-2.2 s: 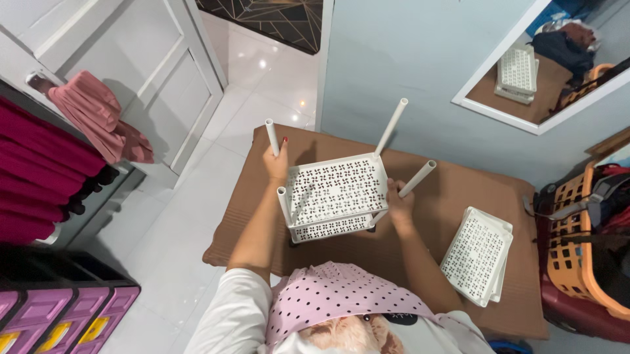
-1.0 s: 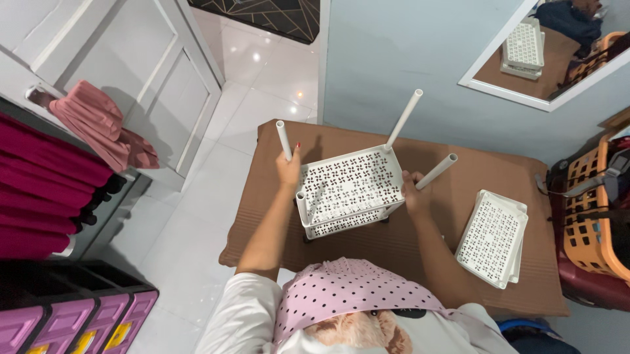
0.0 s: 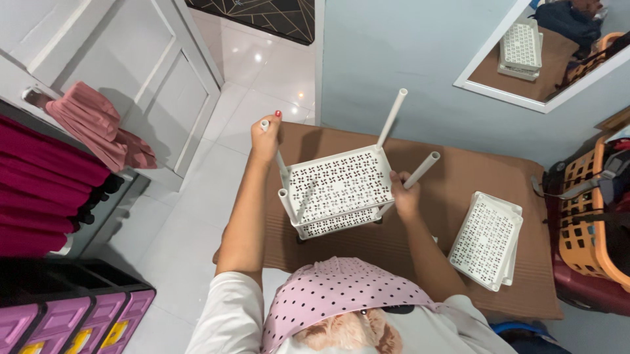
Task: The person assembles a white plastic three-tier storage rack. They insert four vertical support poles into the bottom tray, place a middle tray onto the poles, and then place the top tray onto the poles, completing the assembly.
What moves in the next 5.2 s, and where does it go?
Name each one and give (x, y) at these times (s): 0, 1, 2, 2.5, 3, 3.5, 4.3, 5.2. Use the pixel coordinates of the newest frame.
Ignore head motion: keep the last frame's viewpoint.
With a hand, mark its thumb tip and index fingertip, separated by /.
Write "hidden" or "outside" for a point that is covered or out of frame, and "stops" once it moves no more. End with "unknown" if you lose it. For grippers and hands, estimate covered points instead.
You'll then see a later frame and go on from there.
left hand: (278, 113)/(278, 131) (329, 215)/(328, 220) (299, 228)/(298, 230) (283, 204)/(270, 198) (277, 186)/(281, 189) (270, 182)/(281, 194) (284, 187)/(288, 194) (303, 205)/(302, 217)
right hand: (392, 173)/(395, 186) (407, 144)/(407, 164) (375, 79)/(381, 96) (377, 83)/(382, 100) (396, 71)/(389, 93) (389, 70)/(393, 92) (410, 82)/(396, 103) (418, 173)/(413, 180)

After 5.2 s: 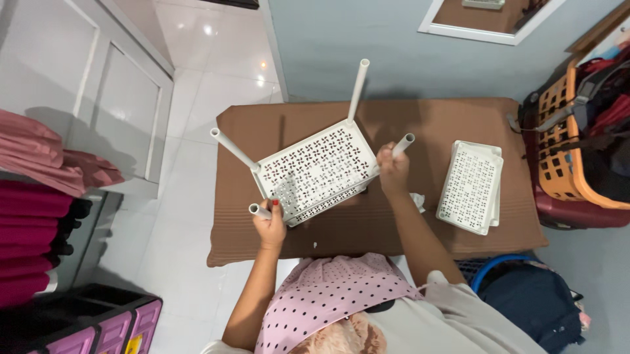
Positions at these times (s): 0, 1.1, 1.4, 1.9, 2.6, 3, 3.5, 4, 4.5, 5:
white perforated plastic tray: (470, 189) (470, 189) (499, 184) (505, 178) (516, 161) (490, 181) (470, 221) (471, 236) (435, 261) (362, 219)
left hand: (276, 202)/(278, 213) (292, 220)/(277, 230) (334, 217)/(325, 221) (393, 201)/(385, 200) (477, 200)/(463, 185) (423, 198)/(418, 185) (371, 207)/(377, 200) (380, 260)/(359, 230) (331, 302)/(312, 289) (230, 294)/(217, 280)
right hand: (386, 147)/(382, 153) (489, 200)/(493, 200) (496, 215)/(500, 219) (499, 212)/(493, 218) (502, 213)/(486, 214) (541, 198)/(538, 190) (524, 201)/(524, 195) (508, 192)/(510, 185) (476, 178)/(470, 169) (432, 120)/(416, 109)

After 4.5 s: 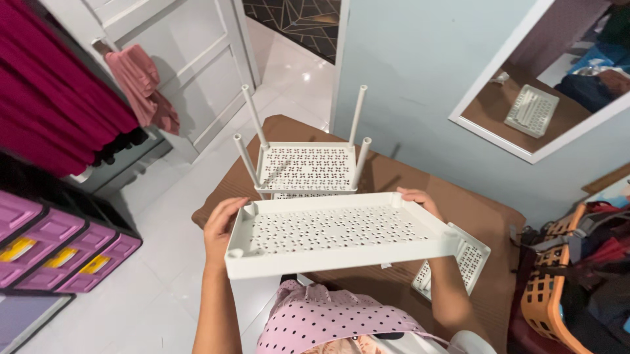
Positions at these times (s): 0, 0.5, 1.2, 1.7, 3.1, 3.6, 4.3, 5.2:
white perforated plastic tray: (337, 231) (301, 167) (309, 51) (313, 61) (312, 76) (312, 84) (300, 94) (298, 102)
left hand: (253, 221)/(245, 200) (196, 163)/(195, 147) (235, 62)/(232, 46) (239, 67)/(236, 50) (238, 87)/(237, 72) (240, 93)/(238, 75) (234, 91)/(234, 76) (235, 92)/(234, 79)
right hand: (407, 208)/(405, 199) (383, 141)/(377, 132) (368, 78)/(371, 71) (370, 87)/(373, 79) (372, 95)/(370, 85) (370, 91)/(369, 79) (362, 97)/(363, 78) (363, 100)/(363, 87)

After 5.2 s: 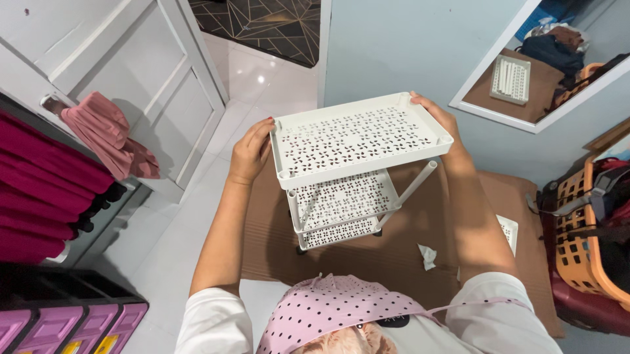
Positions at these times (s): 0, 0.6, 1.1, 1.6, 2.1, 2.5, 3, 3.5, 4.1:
white perforated plastic tray: (356, 138) (350, 145) (359, 142) (345, 146) (343, 146) (361, 143) (366, 142) (374, 145) (367, 148)
left hand: (271, 139)/(272, 126) (267, 141)/(270, 128) (333, 113)/(350, 91) (414, 97)/(410, 94) (405, 104)/(405, 94) (434, 123)/(429, 103) (439, 171)/(453, 150) (443, 175)/(450, 155) (369, 206)/(362, 190)
right hand: (415, 117)/(412, 103) (419, 127)/(421, 106) (417, 119)/(414, 105) (396, 116)/(392, 111) (401, 121)/(397, 110) (430, 157)/(421, 151) (422, 175)/(425, 157) (431, 178)/(444, 151) (425, 180)/(438, 150)

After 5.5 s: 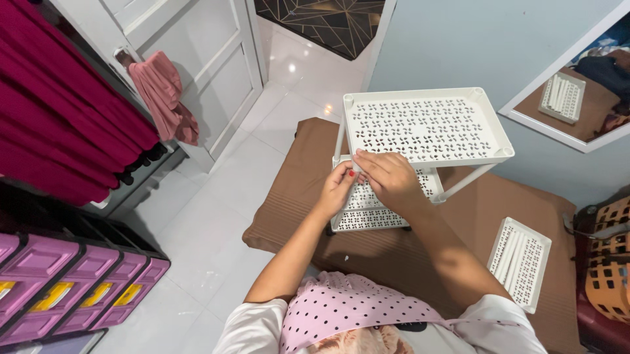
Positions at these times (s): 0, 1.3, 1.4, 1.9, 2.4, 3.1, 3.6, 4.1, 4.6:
white plastic wheeled rack with poles: (379, 197) (379, 197) (379, 197) (379, 197) (379, 197) (383, 193) (395, 188) stops
white perforated plastic tray: (421, 129) (423, 123) (425, 122) (422, 123) (421, 125) (416, 131) (448, 128) (445, 127) (440, 129)
left hand: (351, 172)/(361, 166) (339, 127)/(336, 111) (344, 121)/(342, 103) (338, 104)/(346, 100) (333, 99)/(342, 97) (343, 179)/(347, 178) (350, 172)/(354, 164) (340, 156)/(349, 159) (332, 157)/(341, 167)
right hand: (367, 172)/(356, 158) (367, 123)/(358, 105) (364, 110)/(351, 92) (367, 113)/(345, 98) (434, 96)/(435, 73) (495, 152)/(471, 163) (520, 152)/(482, 153) (496, 148)/(479, 156) (496, 149)/(477, 156)

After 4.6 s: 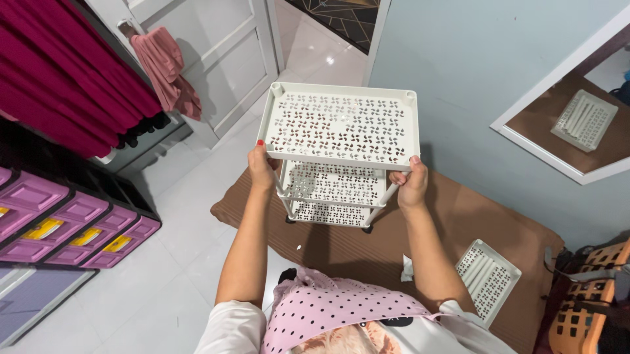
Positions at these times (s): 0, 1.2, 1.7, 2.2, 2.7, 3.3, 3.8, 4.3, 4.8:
left hand: (259, 143)/(272, 154) (284, 79)/(297, 94) (285, 86)/(295, 97) (276, 77)/(289, 91) (271, 138)/(271, 127) (267, 140)/(269, 123) (273, 87)/(283, 86) (276, 88)/(286, 91) (264, 131)/(267, 118)
right hand: (417, 157)/(401, 162) (419, 89)/(402, 100) (419, 93)/(400, 102) (438, 104)/(416, 103) (431, 157)/(405, 160) (424, 154)/(409, 161) (425, 156)/(409, 162) (425, 160)/(406, 162) (430, 160)/(413, 161)

